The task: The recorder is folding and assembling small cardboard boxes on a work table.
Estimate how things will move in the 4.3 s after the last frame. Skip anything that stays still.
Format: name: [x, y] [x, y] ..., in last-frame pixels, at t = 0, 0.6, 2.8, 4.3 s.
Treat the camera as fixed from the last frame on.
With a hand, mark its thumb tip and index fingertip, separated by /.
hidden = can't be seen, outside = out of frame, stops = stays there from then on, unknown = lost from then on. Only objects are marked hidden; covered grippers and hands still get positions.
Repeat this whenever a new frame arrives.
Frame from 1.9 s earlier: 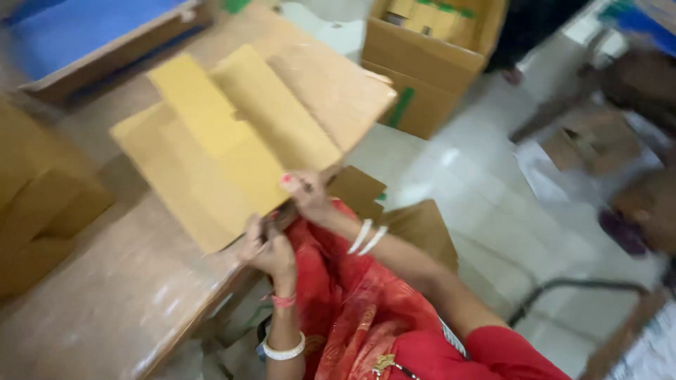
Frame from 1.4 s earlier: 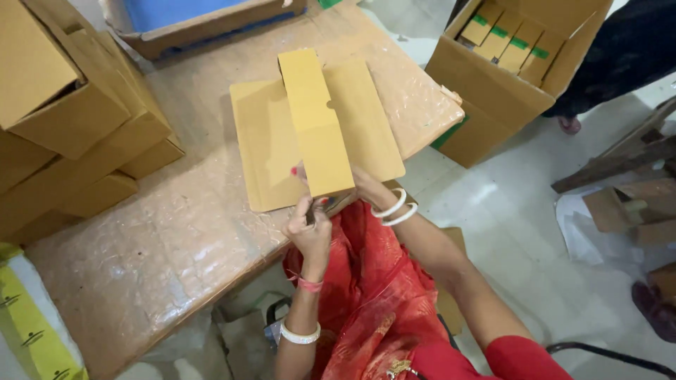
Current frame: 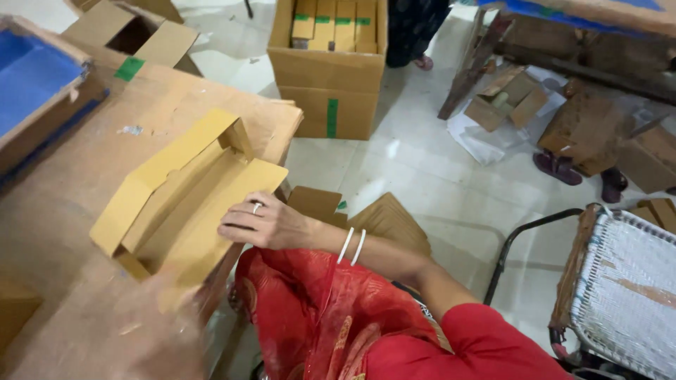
long tan cardboard box with folding lid: [188, 201] [171, 203] [136, 200] [143, 232]
left hand: [182, 282]/[155, 271] [212, 276]/[203, 259] unknown
right hand: [239, 234]/[224, 230] [245, 226]/[233, 220] [237, 245]/[218, 238] [253, 240]/[258, 226]

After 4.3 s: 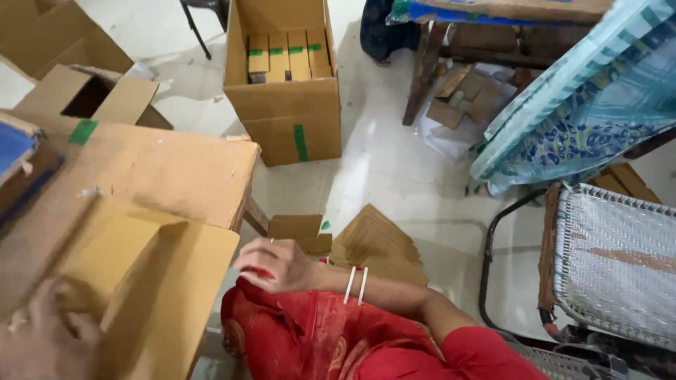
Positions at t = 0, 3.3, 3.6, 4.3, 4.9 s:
long tan cardboard box with folding lid: [132, 285] [114, 300] [153, 275] [157, 266] [152, 267]
right hand: [242, 274]/[244, 260] [155, 277]/[134, 223] [178, 286]/[171, 244] [178, 275]/[162, 241] [180, 284]/[160, 243]

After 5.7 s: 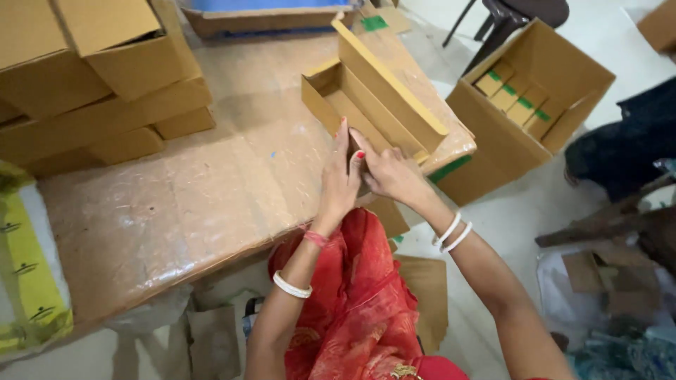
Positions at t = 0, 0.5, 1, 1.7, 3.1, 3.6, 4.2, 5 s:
long tan cardboard box with folding lid: [370, 106] [368, 117] [350, 121] [361, 134] [378, 114] [425, 135] [457, 164] [399, 200]
left hand: [360, 150]/[341, 120] [379, 168]/[348, 127] [378, 169]/[351, 139] [383, 173]/[345, 133] [391, 182]/[360, 140] [397, 214]/[384, 183] [394, 231]/[385, 185] [365, 196]/[343, 149]
right hand: [366, 173]/[355, 128] [436, 133]/[430, 121] [381, 167]/[384, 128] [325, 99]/[316, 64] [392, 173]/[417, 131] [413, 205]/[446, 162] [445, 225]/[427, 189] [449, 256]/[466, 223]

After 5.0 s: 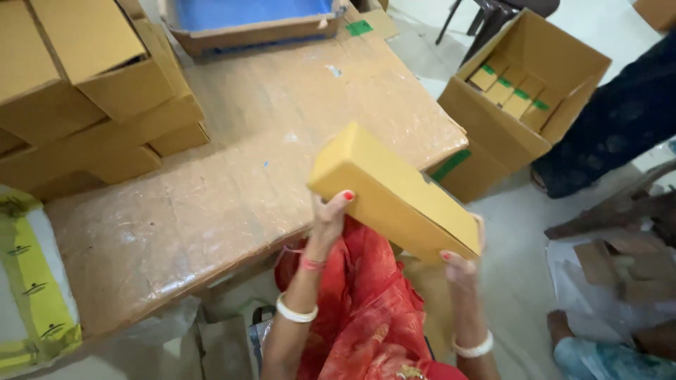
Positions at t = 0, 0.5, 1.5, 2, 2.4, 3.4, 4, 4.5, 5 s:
long tan cardboard box with folding lid: [393, 195] [413, 216] [254, 58] outside outside outside outside outside hidden
long tan cardboard box with folding lid: hidden hidden hidden hidden hidden outside outside outside [416, 250]
left hand: [357, 193]/[335, 149] [356, 199]/[348, 159] [166, 211]/[166, 187] [211, 210]/[204, 197] [202, 217]/[201, 205] unknown
right hand: [446, 249]/[463, 215] [468, 259]/[478, 220] [351, 88]/[355, 61] [38, 1]/outside outside outside outside outside [448, 141]/[437, 133]

